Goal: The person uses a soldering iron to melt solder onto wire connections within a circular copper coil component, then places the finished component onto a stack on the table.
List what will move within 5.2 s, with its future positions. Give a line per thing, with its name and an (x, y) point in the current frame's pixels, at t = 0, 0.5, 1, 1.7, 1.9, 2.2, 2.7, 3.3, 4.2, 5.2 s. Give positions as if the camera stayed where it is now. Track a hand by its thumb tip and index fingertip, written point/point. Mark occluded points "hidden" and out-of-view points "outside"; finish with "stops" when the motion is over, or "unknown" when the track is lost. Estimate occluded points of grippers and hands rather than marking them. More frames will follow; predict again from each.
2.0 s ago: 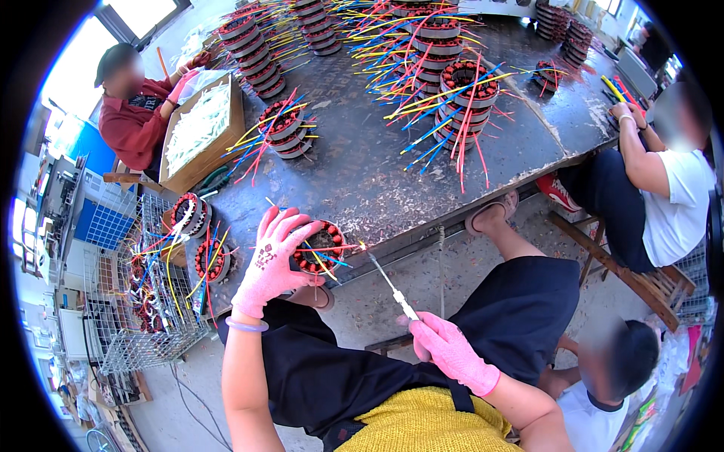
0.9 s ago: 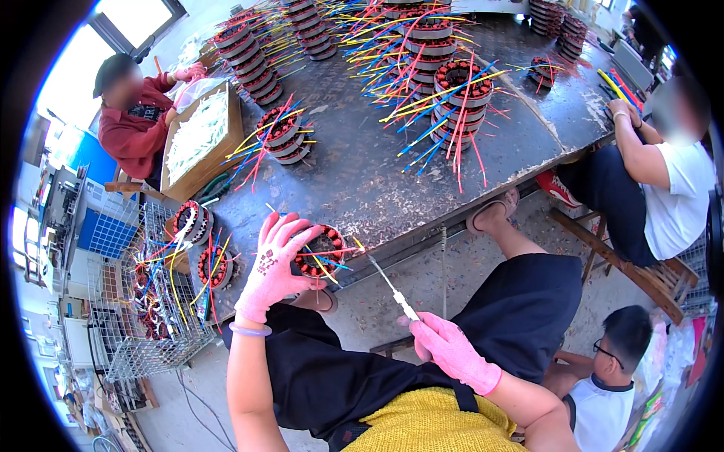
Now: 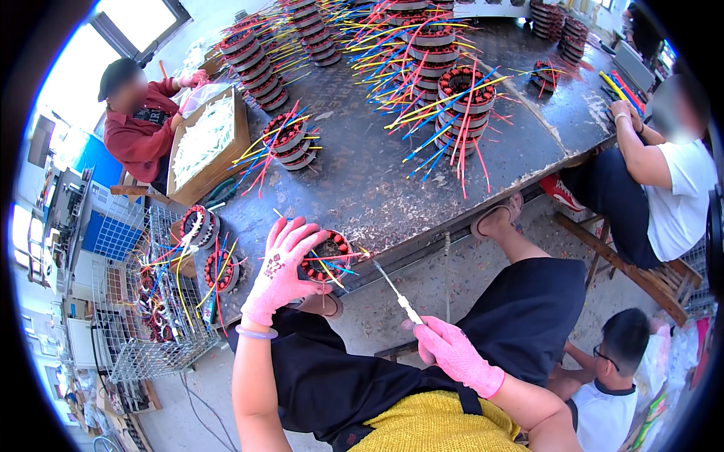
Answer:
gas torch with thin metal nozzle: (409, 311) (413, 311) (449, 295) (455, 293) (444, 306) (436, 321) (432, 325) (432, 325) (433, 325) (475, 270)
copper coil stator with colored leads: (324, 255) (324, 257) (274, 221) (278, 232) (290, 246) (291, 250) (299, 251) (299, 253) (297, 254) (268, 132)
left hand: (327, 288)/(327, 232) (329, 288)/(328, 232) (300, 261)/(274, 194) (298, 266)/(280, 201) (291, 277)/(290, 232) (288, 279)/(291, 241) (293, 280)/(292, 248) (291, 283)/(296, 245) (296, 281)/(292, 243) (284, 153)/(257, 116)
right hand: (419, 328)/(405, 330) (422, 328)/(407, 328) (459, 314)/(439, 314) (466, 314)/(445, 314) (461, 328)/(437, 326) (456, 344)/(427, 342) (453, 347)/(423, 346) (454, 347)/(423, 346) (455, 346)/(425, 343) (486, 289)/(478, 310)

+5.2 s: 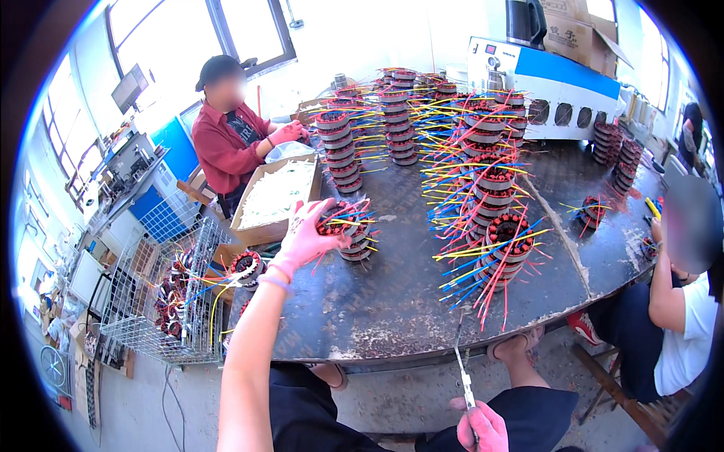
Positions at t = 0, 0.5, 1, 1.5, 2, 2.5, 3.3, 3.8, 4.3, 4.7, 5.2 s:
gas torch with thin metal nozzle: (468, 391) (466, 390) (455, 394) (452, 397) (454, 398) (456, 398) (448, 401) (456, 401) (455, 399) (456, 403) (436, 408)
left hand: (345, 244)/(331, 201) (354, 240)/(340, 197) (354, 247)/(348, 196) (347, 251)/(348, 199) (347, 247)/(347, 198) (351, 246)/(352, 200) (266, 282)/(257, 249) (353, 244)/(349, 197) (353, 243)/(347, 195) (300, 237)/(293, 208) (275, 331)/(252, 292)
right hand: (472, 408)/(460, 423) (472, 406)/(455, 418) (461, 411)/(443, 415) (458, 414)/(439, 420) (458, 416)/(437, 415) (462, 414)/(450, 433) (454, 418)/(438, 417) (461, 415)/(453, 439) (461, 413)/(443, 422) (460, 422)/(442, 417) (441, 424)/(426, 420)

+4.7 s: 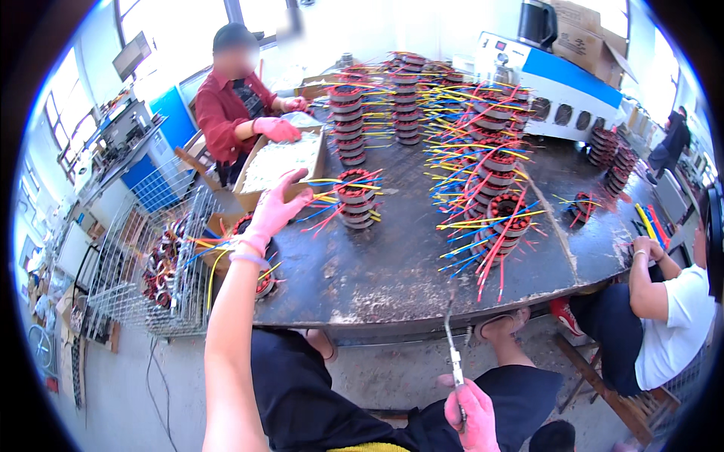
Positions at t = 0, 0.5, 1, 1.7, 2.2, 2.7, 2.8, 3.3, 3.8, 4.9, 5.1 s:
gas torch with thin metal nozzle: (457, 368) (439, 372) (432, 381) stops
copper coil stator with colored leads: (264, 282) (256, 279) (340, 295) (341, 286) (341, 286) (341, 286) (342, 286) (333, 289) stops
left hand: (310, 200)/(305, 172) (275, 296)/(253, 256) (341, 321)/(352, 271) (324, 305)/(336, 310) (324, 311)/(327, 332) (328, 305)/(345, 310) (326, 306)/(345, 306) (326, 322)/(338, 314) (340, 326)/(318, 316) (313, 312)/(321, 326) (317, 314)/(327, 328)
right hand: (461, 387)/(443, 384) (445, 388)/(427, 386) (436, 397)/(420, 392) (442, 394)/(426, 392) stops

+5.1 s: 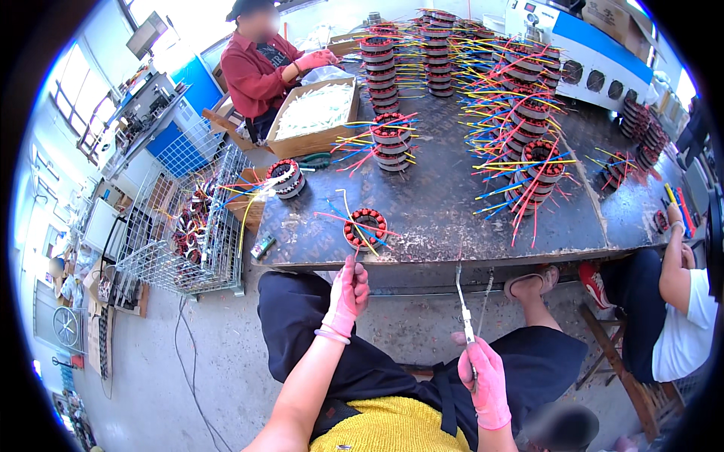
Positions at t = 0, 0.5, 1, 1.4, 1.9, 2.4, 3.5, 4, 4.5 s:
gas torch with thin metal nozzle: (468, 325) (468, 325) (469, 326) (458, 327) (436, 334) (432, 331) stops
copper coil stator with colored leads: (365, 229) (365, 229) (365, 229) (365, 227) (377, 240) stops
left hand: (349, 256)/(359, 271) (355, 250)/(359, 269) (348, 263)/(351, 276) (357, 253)/(385, 212) (378, 267)/(381, 214) stops
right hand: (474, 343)/(456, 340) (471, 343)/(454, 338) (473, 344)/(455, 339) (463, 345)/(448, 342) (436, 348)/(425, 345) (433, 347)/(422, 344) (430, 346)/(419, 346) stops

